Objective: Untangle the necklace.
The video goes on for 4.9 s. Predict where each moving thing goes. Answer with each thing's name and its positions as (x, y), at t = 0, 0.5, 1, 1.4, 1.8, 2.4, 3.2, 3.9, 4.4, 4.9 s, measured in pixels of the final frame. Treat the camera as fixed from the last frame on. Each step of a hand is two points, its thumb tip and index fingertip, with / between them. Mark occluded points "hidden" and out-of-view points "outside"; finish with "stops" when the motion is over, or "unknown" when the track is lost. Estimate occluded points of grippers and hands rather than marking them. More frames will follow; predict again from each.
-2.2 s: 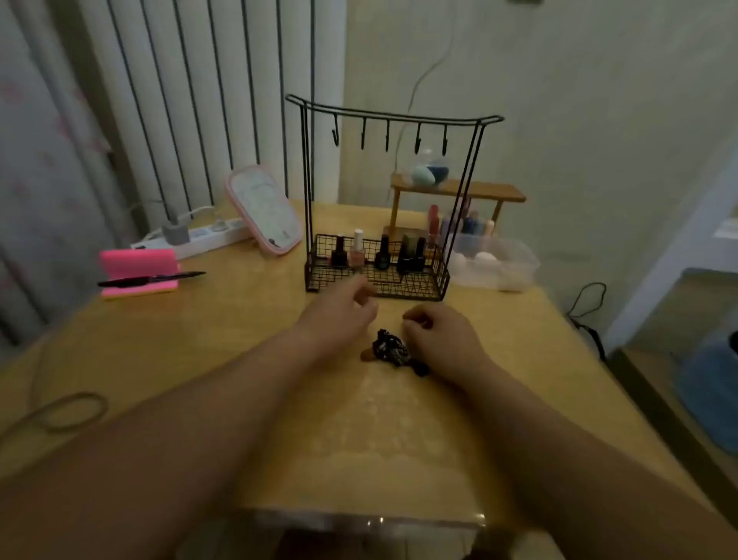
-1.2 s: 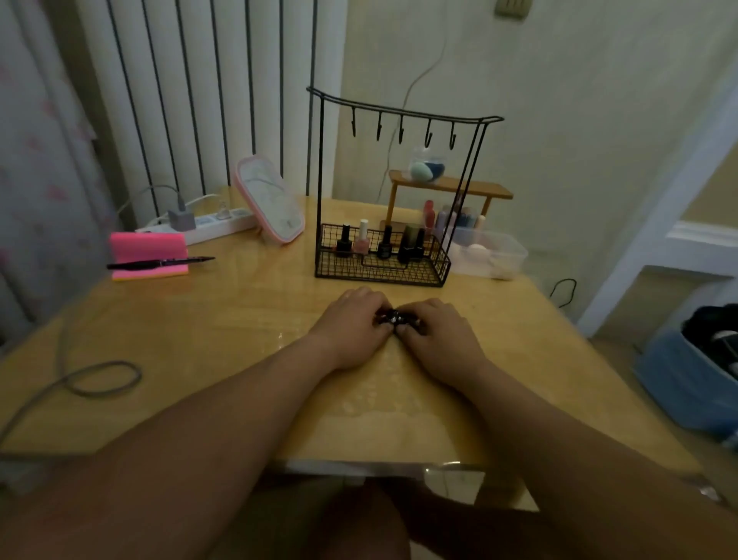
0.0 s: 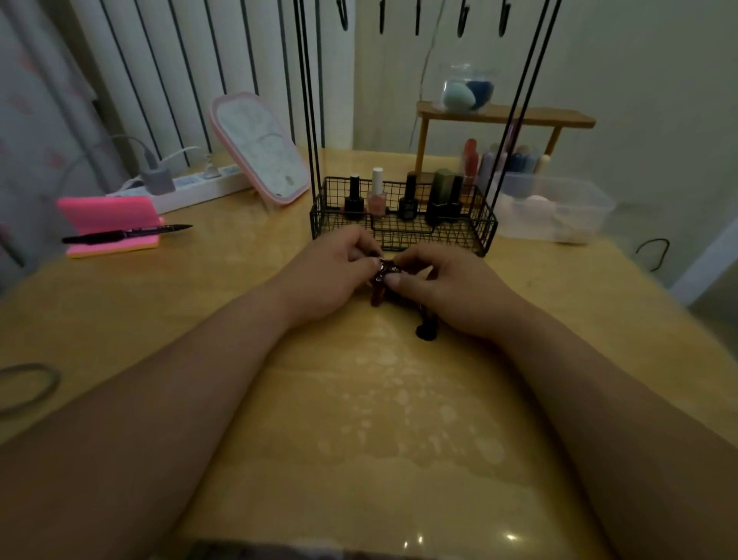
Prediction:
tangled bunch of necklaces: (392, 286) (403, 292) (407, 295) (390, 295) (398, 292) (391, 287) (391, 279) (404, 273) (400, 274) (391, 284)
left hand: (378, 264)/(380, 258) (387, 262)/(385, 270) (398, 284)/(398, 277) (377, 254)/(387, 248) (388, 275)/(398, 264) (375, 268)/(391, 245) (381, 267)/(390, 247) (388, 274)/(402, 240) (387, 262)/(395, 233) (379, 274)/(398, 230)
right hand: (390, 276)/(390, 269) (416, 269)/(415, 268) (411, 259)/(407, 261) (394, 281)/(393, 276) (420, 251)/(414, 254) (399, 269)/(394, 265) (389, 281)/(389, 260) (415, 265)/(410, 250) (415, 271)/(408, 256) (403, 266)/(399, 267)

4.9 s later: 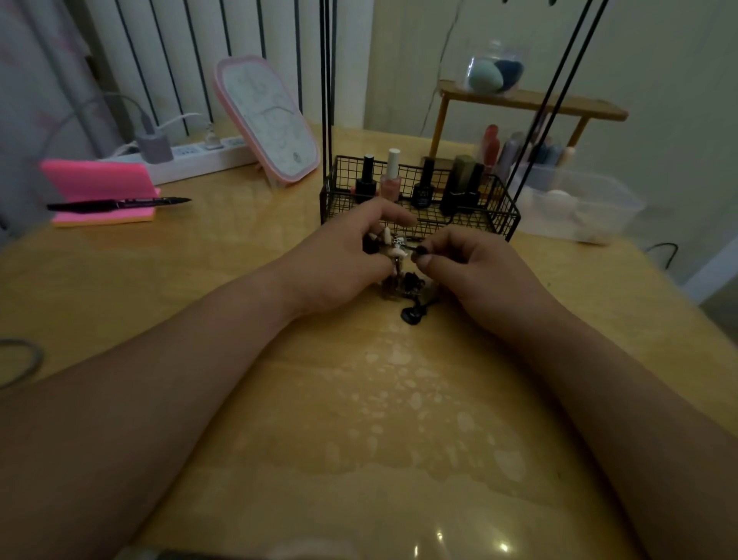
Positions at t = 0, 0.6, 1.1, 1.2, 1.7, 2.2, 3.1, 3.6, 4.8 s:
tangled bunch of necklaces: (405, 275) (408, 279) (402, 278) (403, 280) (408, 284) (415, 289) (385, 286) (395, 286) (387, 278)
left hand: (394, 264)/(418, 217) (407, 258)/(419, 231) (383, 241)/(394, 242) (388, 251)/(402, 240) (400, 249)/(398, 256) (408, 273)/(406, 263) (372, 221)/(372, 218) (388, 249)/(413, 260) (391, 208)/(392, 205)
right hand: (420, 257)/(416, 257) (415, 259)/(413, 246) (421, 260)/(407, 252) (426, 256)/(414, 253) (441, 254)/(424, 248) (445, 246)/(433, 236) (388, 273)/(403, 270) (410, 288)/(403, 266) (405, 281)/(398, 248)

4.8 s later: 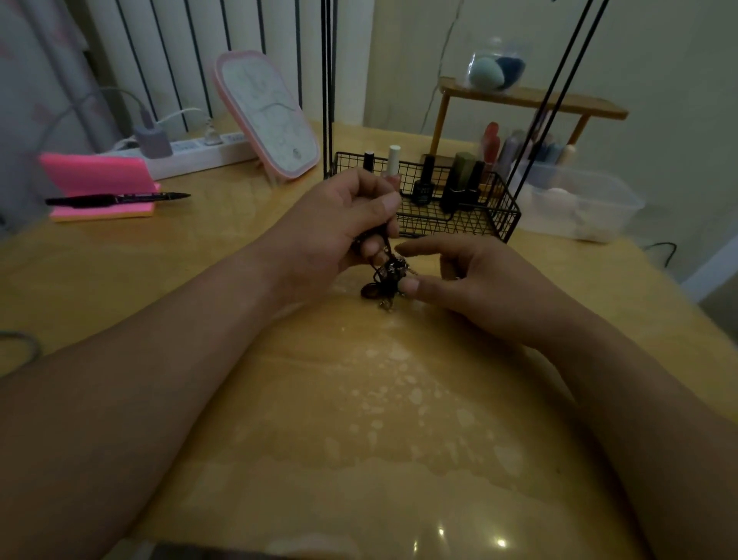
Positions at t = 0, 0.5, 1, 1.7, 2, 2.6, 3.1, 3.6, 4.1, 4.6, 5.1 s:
tangled bunch of necklaces: (387, 275) (428, 259) (443, 269) (442, 257) (432, 248) (427, 241) (432, 254) (419, 270) (432, 254) (419, 260) (421, 255)
left hand: (392, 204)/(393, 202) (415, 247)/(416, 229) (428, 289)/(430, 243) (427, 272)/(424, 250) (406, 241)/(404, 246) (382, 208)/(385, 205) (409, 256)/(418, 238) (383, 203)/(388, 213) (415, 245)/(422, 227) (396, 235)/(395, 240) (394, 253)/(407, 241)
right hand: (405, 277)/(398, 244) (441, 222)/(427, 244) (451, 210)/(428, 226) (438, 228)/(434, 230) (440, 228)/(437, 227) (458, 224)/(451, 230) (442, 250)/(459, 241) (431, 257)/(425, 264) (442, 243)/(432, 243) (442, 266)/(418, 247) (436, 261)/(432, 245)

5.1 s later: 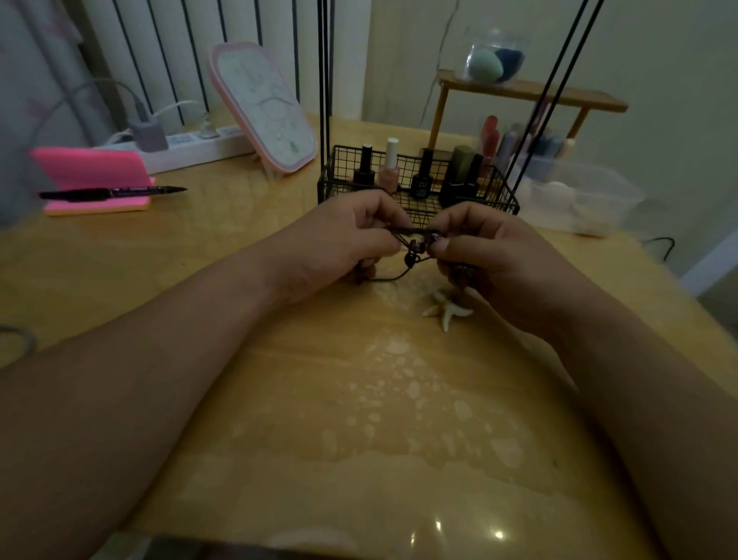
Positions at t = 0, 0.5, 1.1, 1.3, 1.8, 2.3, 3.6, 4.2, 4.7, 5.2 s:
tangled bunch of necklaces: (419, 248) (422, 239) (417, 264) (413, 252) (413, 245) (400, 241) (422, 270) (372, 265) (394, 268) (380, 265)
left hand: (392, 246)/(405, 234) (383, 204)/(400, 200) (415, 242)/(424, 226) (406, 236)/(406, 236) (390, 257)/(408, 232) (387, 211)/(394, 226) (422, 277)/(415, 269) (379, 222)/(381, 225) (400, 260)/(407, 254) (378, 242)/(399, 241)
right hand: (434, 254)/(430, 238) (444, 233)/(439, 239) (433, 243)/(421, 234) (431, 256)/(421, 230) (450, 262)/(432, 220) (456, 265)/(449, 239) (433, 248)/(415, 232) (435, 272)/(411, 235) (452, 245)/(438, 227) (442, 259)/(425, 237)

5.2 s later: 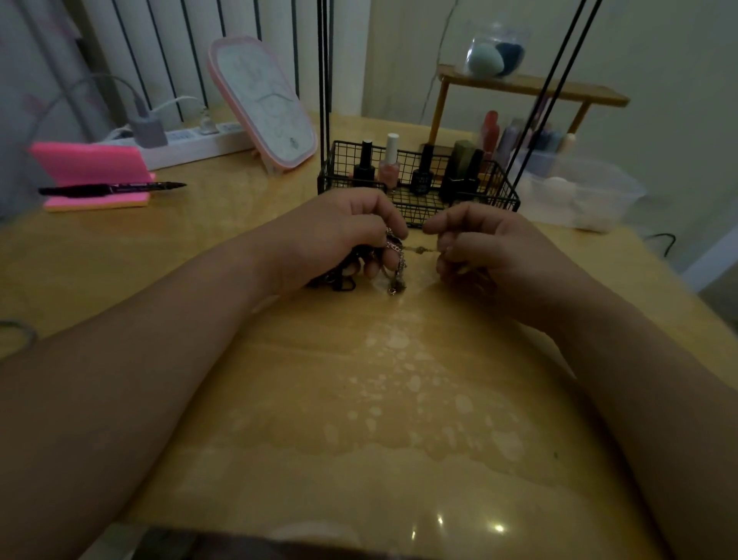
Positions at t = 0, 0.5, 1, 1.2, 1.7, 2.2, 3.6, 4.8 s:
tangled bunch of necklaces: (381, 261) (394, 255) (422, 242) (418, 241) (393, 253) (448, 252) (439, 271) (423, 272)
left hand: (379, 238)/(400, 237) (397, 246)/(410, 231) (389, 253)/(400, 242) (384, 240)/(396, 236) (387, 225)/(407, 225) (393, 239)/(394, 240) (358, 150)/(351, 158) (405, 277)/(403, 263)
right hand: (443, 254)/(426, 232) (412, 256)/(403, 243) (449, 217)/(437, 226) (440, 229)/(449, 221) (413, 256)/(415, 261) (451, 209)/(438, 221) (455, 198)/(436, 219) (425, 244)/(426, 253)

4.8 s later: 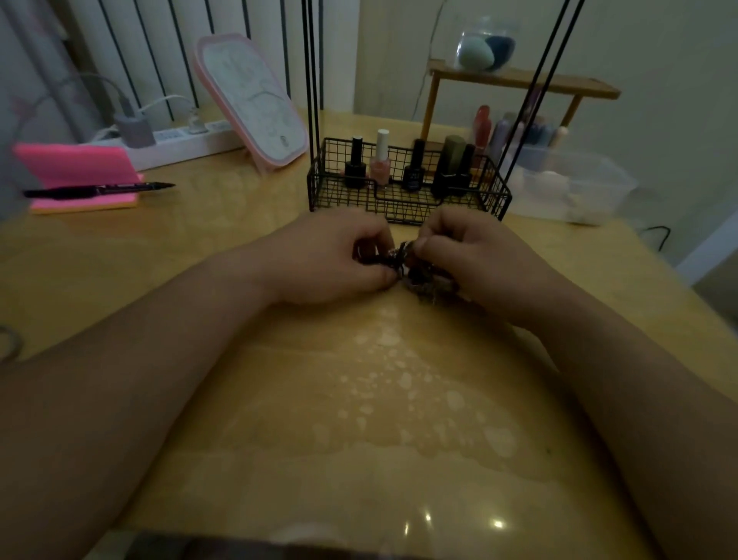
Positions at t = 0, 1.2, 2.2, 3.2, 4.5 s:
tangled bunch of necklaces: (413, 268) (400, 254) (381, 230) (394, 245) (371, 258)
left hand: (395, 274)/(393, 259) (382, 169)/(372, 197) (375, 207)/(371, 217) (401, 270)/(379, 245) (376, 216)/(382, 207)
right hand: (415, 240)/(416, 248) (407, 245)/(405, 247) (424, 242)/(418, 233) (435, 226)/(425, 225) (392, 258)/(396, 253)

